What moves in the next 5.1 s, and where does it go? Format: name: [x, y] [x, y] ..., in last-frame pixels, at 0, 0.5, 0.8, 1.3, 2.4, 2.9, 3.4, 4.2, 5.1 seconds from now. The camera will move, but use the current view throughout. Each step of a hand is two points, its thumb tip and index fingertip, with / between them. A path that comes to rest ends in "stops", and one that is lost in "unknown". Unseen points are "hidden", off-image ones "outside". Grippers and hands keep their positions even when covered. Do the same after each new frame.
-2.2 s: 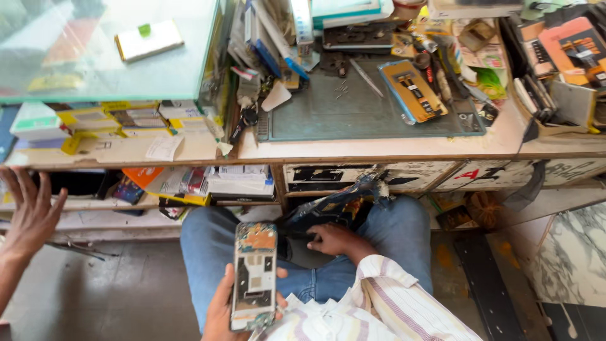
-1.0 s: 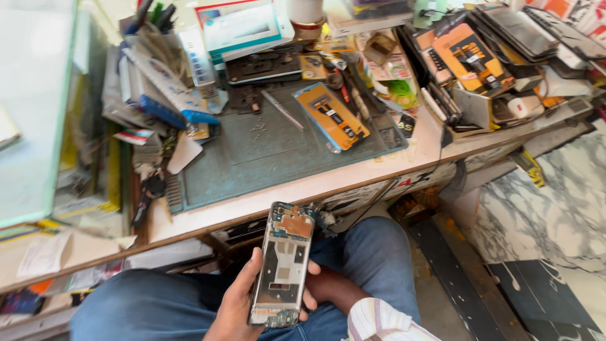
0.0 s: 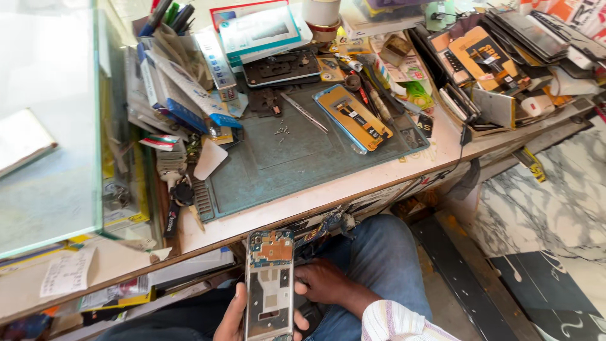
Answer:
disassembled phone chassis: [270, 289] [266, 289] [266, 289] [269, 289] [269, 276] [269, 274] [271, 267] [272, 262] [273, 260]
left hand: [237, 283]/[286, 273] [235, 286]/[269, 262] [237, 284]/[275, 265] [238, 281]/[278, 264] [240, 268]/[281, 255] [241, 266]/[280, 252] [245, 260]/[282, 250] [245, 256]/[284, 250] [247, 251]/[283, 245]
right hand: [298, 288]/[293, 283] [323, 248]/[323, 244] [332, 245]/[335, 243] [338, 234]/[336, 232] [331, 242]/[337, 240] [332, 239]/[329, 233] [337, 233]/[345, 242] [334, 230]/[341, 234] [338, 212]/[335, 209]

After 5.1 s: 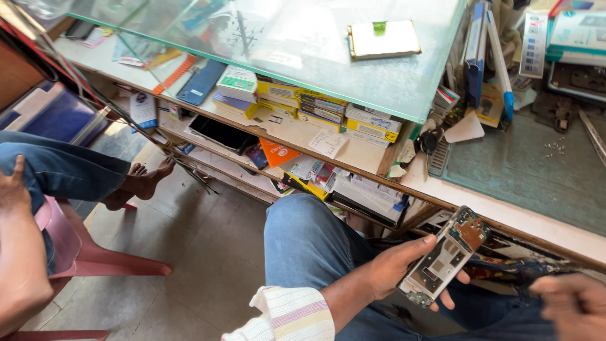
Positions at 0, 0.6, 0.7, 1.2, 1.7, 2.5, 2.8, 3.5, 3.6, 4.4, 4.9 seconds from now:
disassembled phone chassis: [444, 258] [421, 265] [422, 268] [431, 270] [413, 269] [401, 263] [399, 262] [403, 263] [406, 264] [410, 259] [413, 262]
flat white packet with blue end: [499, 64] [499, 64] [499, 64] [499, 64] [499, 64] [499, 64] [499, 64] [499, 64] [499, 64] [500, 45] [514, 44]
left hand: [430, 233]/[460, 255] [421, 231]/[444, 255] [423, 233]/[445, 258] [418, 243]/[452, 260] [395, 243]/[431, 253] [384, 240]/[417, 245] [383, 240]/[416, 247] [387, 239]/[423, 254] [388, 240]/[425, 253] [393, 233]/[427, 248] [397, 236]/[429, 252]
right hand: [536, 276]/[532, 272] [356, 244]/[318, 154] [392, 248]/[365, 185] [546, 266]/[555, 275] [555, 253]/[560, 256] [543, 253]/[550, 256] [543, 254]/[549, 256] [537, 254]/[546, 257] [537, 254]/[545, 257] [467, 122]/[495, 82] [480, 99]/[526, 55]

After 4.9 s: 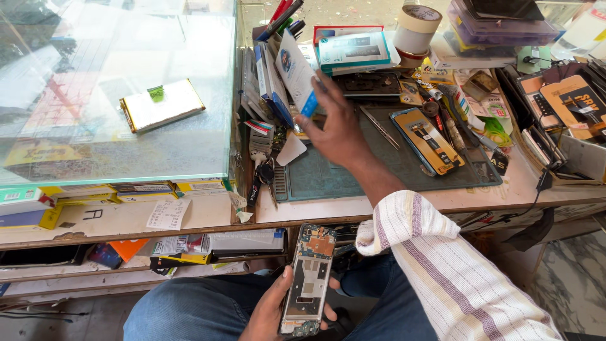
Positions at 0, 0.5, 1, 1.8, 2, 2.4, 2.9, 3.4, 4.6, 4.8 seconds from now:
flat white packet with blue end: [297, 74] [281, 70] [288, 68] [272, 98] stops
slim blue and white box: [272, 87] [269, 84] [281, 75] [263, 101] stops
right hand: [296, 121]/[310, 79] [270, 120]/[270, 73] [286, 98]/[285, 57] [330, 168]/[325, 163] [326, 172]/[325, 171] [320, 176]/[321, 173] [319, 175]/[319, 173] [323, 173]/[323, 172] [329, 226]/[311, 207] [389, 180]/[383, 178]

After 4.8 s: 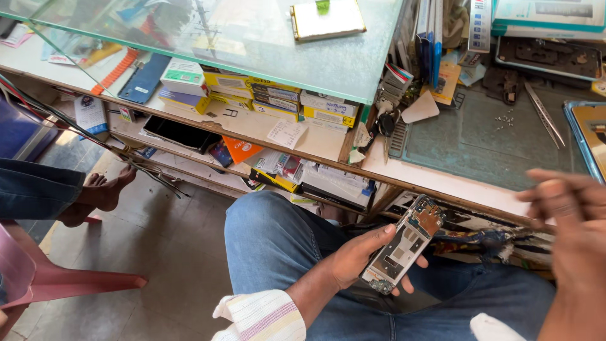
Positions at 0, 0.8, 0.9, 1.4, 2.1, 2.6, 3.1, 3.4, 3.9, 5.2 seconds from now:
disassembled phone chassis: [404, 244] [398, 241] [399, 242] [396, 244] [389, 244] [390, 243] [389, 242] [389, 242] [389, 245] [418, 281]
left hand: [389, 223]/[421, 236] [382, 219]/[415, 230] [382, 220]/[415, 233] [378, 220]/[414, 233] [369, 219]/[410, 234] [367, 217]/[410, 233] [367, 217]/[411, 231] [367, 218]/[410, 232] [370, 222]/[410, 236] [404, 264]/[416, 233]
right hand: [545, 185]/[534, 180] [512, 180]/[515, 184] [514, 181]/[516, 183] [512, 184]/[515, 182] [511, 185]/[514, 184] [511, 186]/[514, 185] [511, 186]/[515, 186] [511, 186]/[513, 186] [515, 187]/[518, 188] [450, 271]/[439, 260]

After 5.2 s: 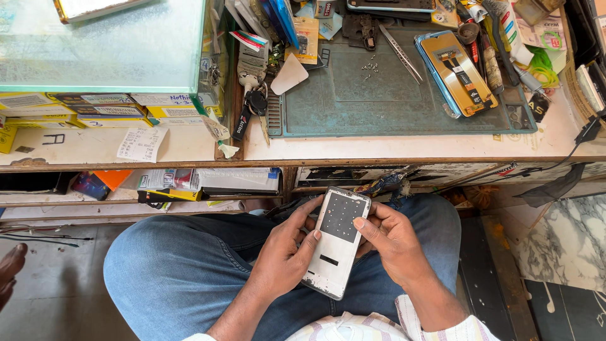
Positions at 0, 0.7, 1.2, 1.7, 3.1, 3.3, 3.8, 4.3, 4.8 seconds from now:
disassembled phone chassis: [335, 242] [330, 258] [332, 258] [324, 217] [296, 205] [306, 244] [306, 249] stops
purple toothbrush: hidden hidden hidden hidden [212, 168] [372, 186] [308, 228] [315, 216] [299, 228]
left hand: [318, 233]/[321, 198] [324, 234]/[324, 204] [323, 227]/[332, 212] [310, 197]/[317, 193] [291, 192]/[292, 190] [293, 217]/[294, 205] [298, 226]/[298, 205] [292, 225]/[292, 207] [297, 224]/[298, 207]
right hand: [359, 221]/[350, 214] [349, 233]/[338, 224] [349, 233]/[341, 226] [329, 187]/[327, 172] [255, 228]/[239, 222] [361, 183]/[349, 169] [306, 233]/[309, 223] [315, 219]/[319, 214] [309, 223]/[314, 219]

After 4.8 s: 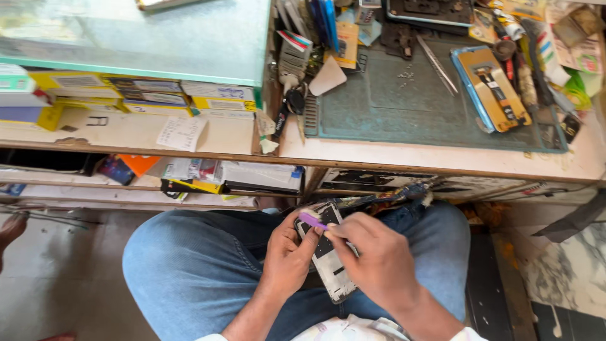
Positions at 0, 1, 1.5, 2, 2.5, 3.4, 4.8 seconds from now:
disassembled phone chassis: [331, 253] [332, 256] [331, 259] [334, 264] [333, 262] [310, 262] [319, 260]
purple toothbrush: [329, 230] [381, 204] [352, 224] [378, 202] [374, 212] [553, 152] [580, 142]
left hand: [321, 227]/[322, 209] [313, 222]/[316, 208] [317, 223]/[320, 209] [321, 230]/[325, 213] [316, 226]/[320, 214] [296, 236]/[298, 217] [308, 232]/[307, 214]
right hand: [339, 226]/[345, 222] [380, 206]/[386, 202] [349, 226]/[355, 218] [374, 205]/[379, 201] [372, 213]/[376, 205] [541, 163]/[548, 160] [481, 160]/[479, 151]

